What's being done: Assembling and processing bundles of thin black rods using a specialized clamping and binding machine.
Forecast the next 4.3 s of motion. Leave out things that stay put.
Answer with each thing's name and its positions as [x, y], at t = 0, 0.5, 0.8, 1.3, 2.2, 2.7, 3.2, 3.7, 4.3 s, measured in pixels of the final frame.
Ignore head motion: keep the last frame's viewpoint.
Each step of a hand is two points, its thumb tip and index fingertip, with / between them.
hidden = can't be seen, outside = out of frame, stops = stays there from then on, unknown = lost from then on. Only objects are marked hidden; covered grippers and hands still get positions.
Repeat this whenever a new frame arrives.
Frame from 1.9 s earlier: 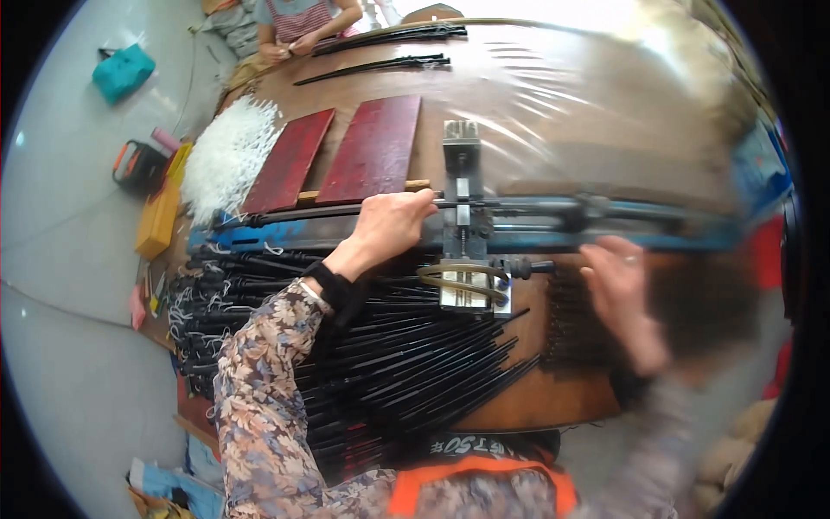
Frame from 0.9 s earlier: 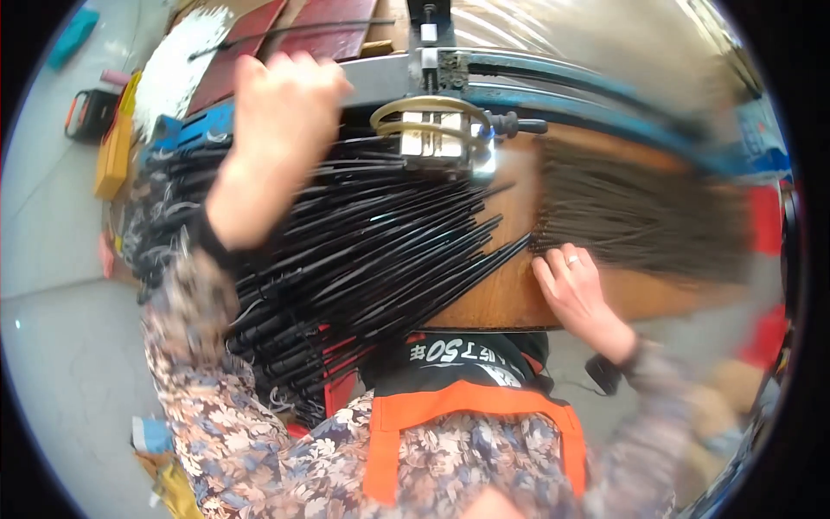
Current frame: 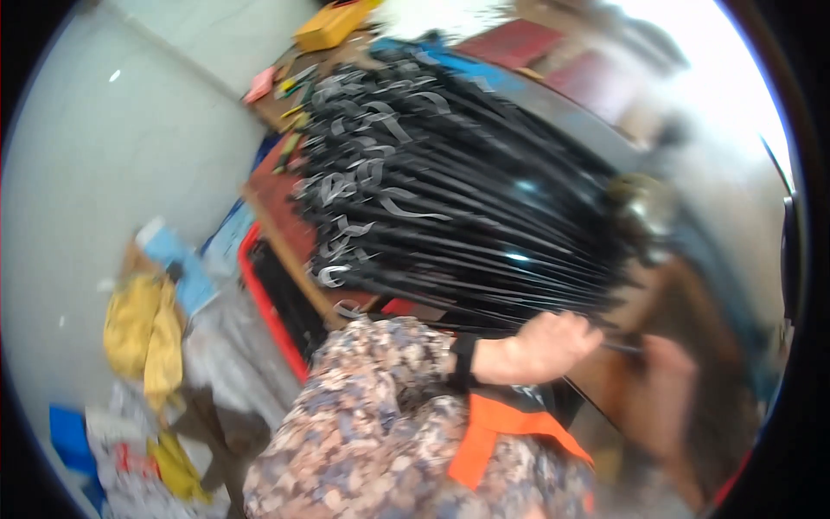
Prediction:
black rod with handle: [493, 331] [584, 272] [687, 204] [675, 177] [597, 117] [553, 117] [466, 22] outside [458, 8]
long thin coil spring: hidden [698, 393] [719, 375] [718, 371] [704, 267] [692, 271] [695, 113] outside hidden
left hand: [571, 345]/[583, 336] [618, 316]/[643, 311] [683, 228]/[702, 237] [678, 219]/[707, 236] [593, 143]/[640, 145] [564, 149]/[613, 157] [489, 11]/outside outside [596, 77]/[587, 63]
right hand: [653, 342]/[646, 337] [658, 344]/[671, 328] [707, 352]/[732, 348] [713, 335]/[733, 332] [717, 315]/[699, 289] [685, 281]/[705, 262] [693, 240]/[694, 230] [610, 63]/[617, 65] [764, 276]/[765, 275]

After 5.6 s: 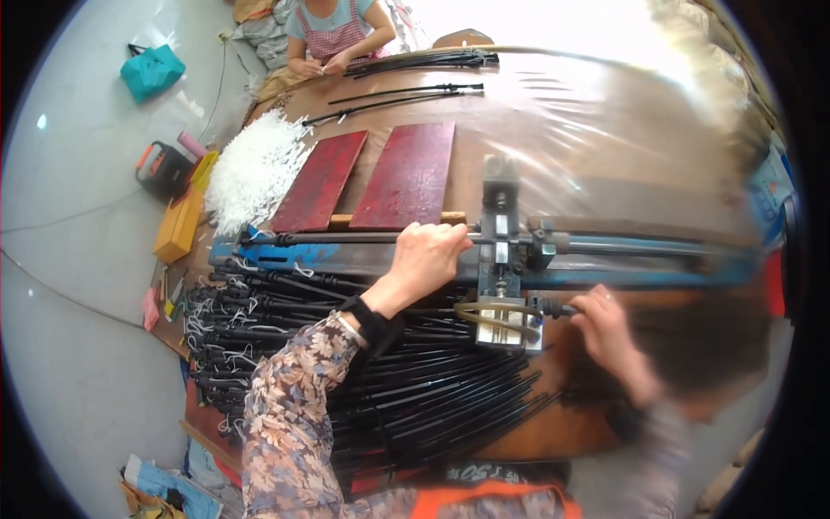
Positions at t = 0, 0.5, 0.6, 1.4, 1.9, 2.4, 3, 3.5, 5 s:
black rod with handle: [383, 237] [380, 213] [404, 204] hidden hidden hidden hidden hidden hidden
black rod with handle: hidden hidden hidden [433, 462] [439, 467] [583, 303] [551, 337] [532, 367] [320, 388]
long thin coil spring: hidden hidden hidden hidden [661, 385] [698, 362] [665, 368] [660, 334] [475, 148]
left hand: [469, 243]/[456, 245] [437, 248]/[424, 248] [474, 343]/[458, 345] [491, 440]/[491, 434] [496, 456]/[508, 443] [591, 329]/[615, 316] [570, 347]/[597, 335] [571, 362]/[603, 343] [356, 360]/[351, 339]
right hand: [576, 314]/[576, 303] [581, 415]/[579, 406] [587, 407]/[582, 397] [594, 392]/[594, 390] [600, 403]/[592, 396] [666, 346]/[688, 320] [637, 350]/[658, 327] [679, 348]/[667, 338] [548, 276]/[552, 267]

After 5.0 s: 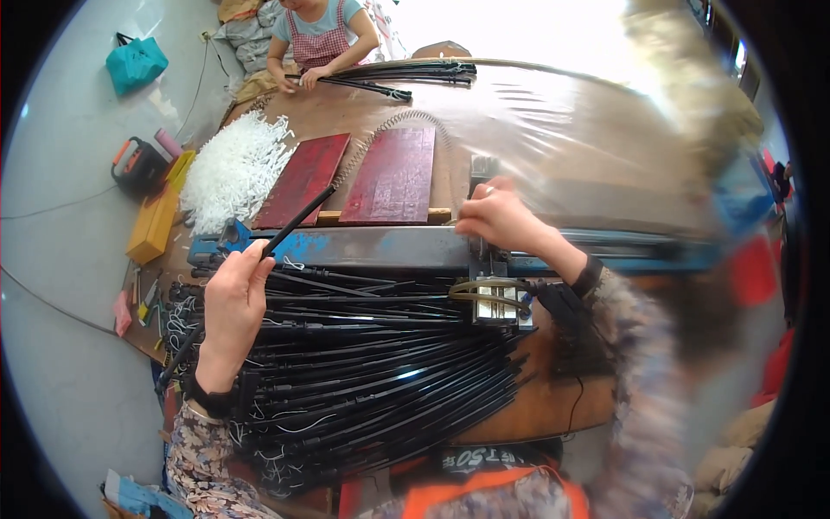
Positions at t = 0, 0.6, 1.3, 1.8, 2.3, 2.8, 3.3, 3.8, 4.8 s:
black rod with handle: [236, 279] [244, 273] [241, 274] [251, 268] [239, 272] [352, 229] [362, 230] [378, 233] hidden
long thin coil spring: [402, 114] [412, 162] [417, 114] [427, 101] [477, 178] hidden hidden hidden hidden
left hand: [270, 260]/[269, 240] [284, 249]/[283, 230] [286, 252]/[282, 233] [291, 250]/[287, 231] [299, 248]/[298, 233] [449, 232]/[438, 232] [450, 233]/[438, 234] [451, 236]/[435, 238] [479, 408]/[471, 408]
right hand: [462, 230]/[467, 224] [462, 230]/[464, 226] [457, 223]/[459, 218] [460, 215]/[462, 215] [572, 220]/[568, 223] [638, 236]/[640, 239] [605, 275]/[603, 258] [554, 300]/[552, 287] [562, 368]/[554, 359]

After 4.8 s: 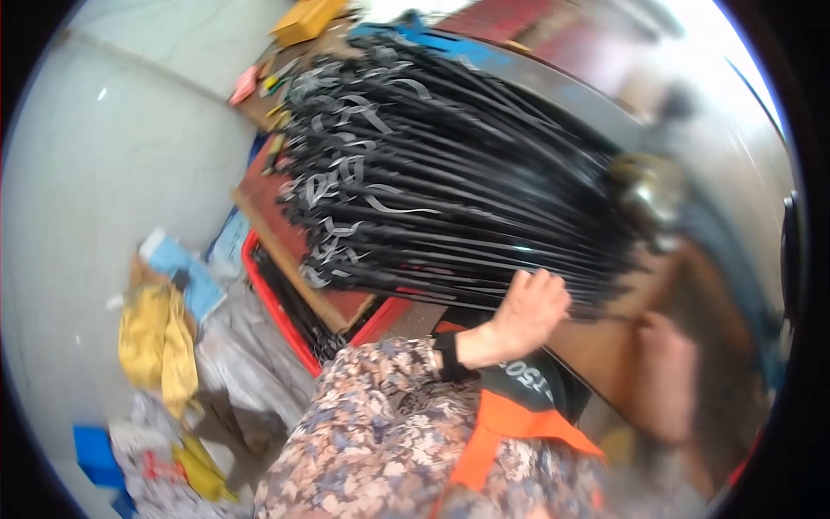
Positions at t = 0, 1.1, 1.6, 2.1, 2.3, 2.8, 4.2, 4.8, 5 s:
black rod with handle: [460, 296] [562, 244] [674, 176] [688, 187] [699, 168] [549, 57] [604, 93] [588, 92] [571, 79]
long thin coil spring: hidden [704, 405] [729, 383] [738, 384] [745, 353] [717, 197] hidden hidden hidden
left hand: [565, 315]/[559, 310] [589, 303]/[593, 295] [684, 223]/[704, 229] [691, 239]/[715, 247] [696, 221]/[726, 230] [581, 78]/[606, 73] [698, 179]/[690, 166] [670, 167]/[652, 158] [653, 144]/[637, 137]
right hand: [651, 336]/[651, 321] [636, 349]/[651, 326] [706, 323]/[739, 305] [726, 317]/[750, 310] [724, 340]/[752, 331] [731, 278]/[743, 263] [777, 333]/[778, 332] [758, 324]/[763, 309] [730, 323]/[742, 303]

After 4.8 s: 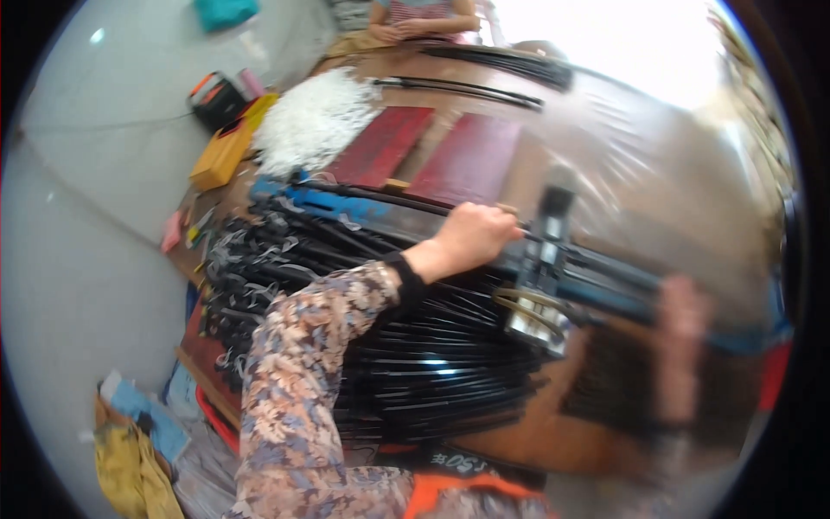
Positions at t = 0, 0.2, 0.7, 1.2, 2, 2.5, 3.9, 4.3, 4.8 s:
black rod with handle: [425, 202] [408, 199] [431, 208] [421, 170] hidden hidden hidden hidden hidden
black rod with handle: hidden hidden hidden hidden [466, 385] [552, 281] [484, 249] [459, 256] [482, 267]
long thin coil spring: hidden hidden hidden hidden [662, 380] [668, 375] [659, 370] [650, 367] [655, 358]
left hand: [512, 234]/[494, 233] [491, 223]/[476, 222] [493, 223]/[479, 224] [439, 235]/[432, 232] [503, 390]/[517, 377] [547, 305]/[578, 300] [488, 259]/[536, 259] [483, 269]/[506, 267] [501, 285]/[529, 276]
right hand: [663, 302]/[664, 288] [617, 327]/[622, 306] [578, 324]/[580, 307] [569, 384]/[576, 381] [594, 364]/[590, 367] [643, 353]/[667, 338] [602, 320]/[606, 316] [573, 325]/[582, 318] [629, 338]/[627, 342]

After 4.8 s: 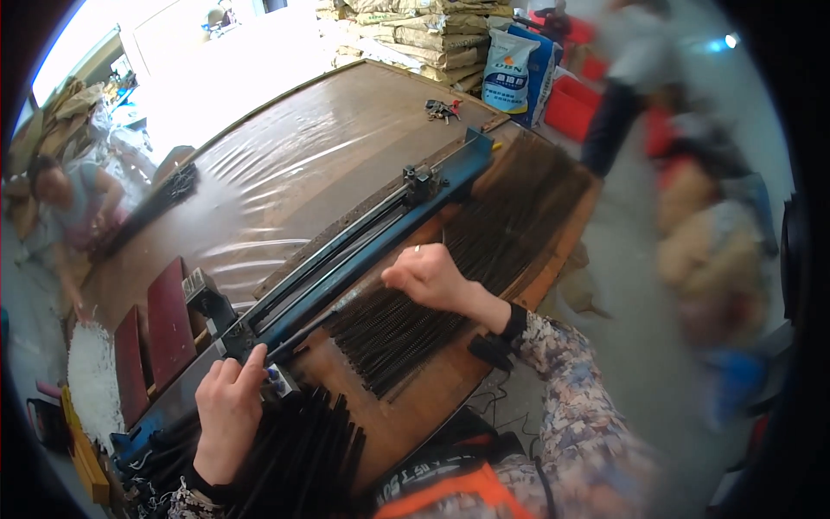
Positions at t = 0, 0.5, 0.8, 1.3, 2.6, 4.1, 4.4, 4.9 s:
black rod with handle: [236, 380] [260, 402] [266, 427] [266, 402] hidden hidden [256, 388] [256, 388]
black rod with handle: hidden hidden hidden hidden [330, 471] [249, 348] [251, 352] [142, 357]
long thin coil spring: [421, 259] [443, 263] [436, 292] hidden hidden hidden hidden hidden
long thin coil spring: hidden hidden hidden hidden hidden [425, 277] [412, 284] [276, 246]
left hand: [262, 374]/[265, 348] [291, 398]/[295, 374] [292, 418]/[298, 399] [300, 405]/[296, 386] [346, 431]/[333, 412] [268, 347]/[278, 323] [269, 344]/[282, 320] [152, 351]/[147, 342]
right hand: [382, 281]/[390, 282] [428, 248]/[437, 239] [434, 247]/[428, 230] [397, 312]/[386, 301] [368, 337]/[374, 346] [362, 308]/[344, 307] [371, 303]/[352, 306] [357, 272]/[346, 277]

